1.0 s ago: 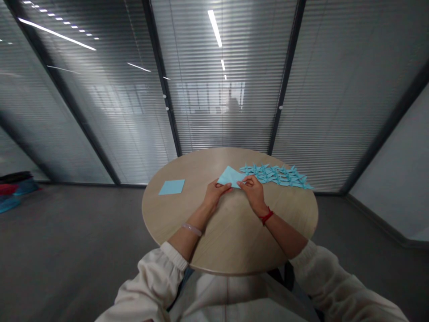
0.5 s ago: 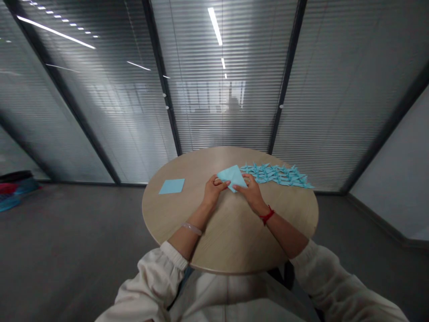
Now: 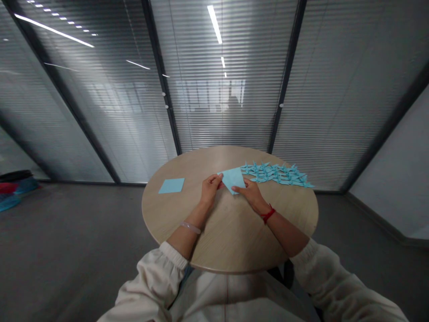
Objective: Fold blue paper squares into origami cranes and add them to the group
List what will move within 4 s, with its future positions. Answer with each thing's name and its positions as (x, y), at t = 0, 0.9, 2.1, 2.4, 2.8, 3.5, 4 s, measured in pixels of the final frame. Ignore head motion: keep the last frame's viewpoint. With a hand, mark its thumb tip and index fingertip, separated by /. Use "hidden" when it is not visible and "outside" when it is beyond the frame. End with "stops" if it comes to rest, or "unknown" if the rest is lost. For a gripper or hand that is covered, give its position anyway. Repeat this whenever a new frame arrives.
left hand: (224, 175)/(225, 178) (231, 182)/(227, 178) (226, 177)/(226, 180) (225, 176)/(226, 181) (225, 176)/(223, 177) (220, 173)/(222, 179) (219, 173)/(220, 180)

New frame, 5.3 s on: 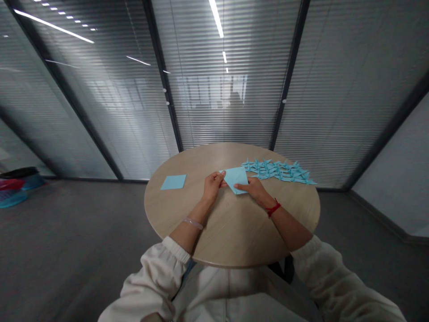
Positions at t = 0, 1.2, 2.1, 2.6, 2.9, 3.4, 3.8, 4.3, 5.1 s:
partly folded blue paper: (236, 178) (237, 178) (240, 175) (240, 175) (240, 175) (241, 174) (232, 180) (233, 184) (228, 185)
left hand: (226, 172)/(225, 179) (236, 180)/(231, 187) (237, 182)/(233, 191) (240, 186)/(238, 194) (240, 187)/(238, 195) (235, 180)/(234, 183) (227, 174)/(228, 179) (228, 175)/(230, 180) (221, 170)/(228, 174)
right hand: (235, 186)/(234, 184) (236, 185)/(237, 184) (238, 181)/(237, 181) (239, 181)/(237, 182) (239, 180)/(237, 182) (238, 181)/(237, 180) (237, 181)/(235, 180) (241, 177)/(240, 175) (234, 187)/(228, 184)

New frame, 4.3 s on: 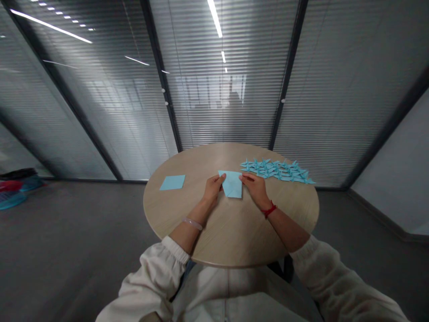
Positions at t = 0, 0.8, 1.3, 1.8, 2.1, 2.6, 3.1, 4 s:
partly folded blue paper: (232, 183) (227, 185) (226, 186) (228, 189) (229, 190) stops
right hand: (240, 177)/(239, 175) (233, 187)/(227, 184) (232, 188)/(226, 186) (231, 185)/(232, 189) (231, 186)/(233, 190) (231, 187)/(232, 191) (229, 191)/(230, 194) (229, 191)/(232, 196)

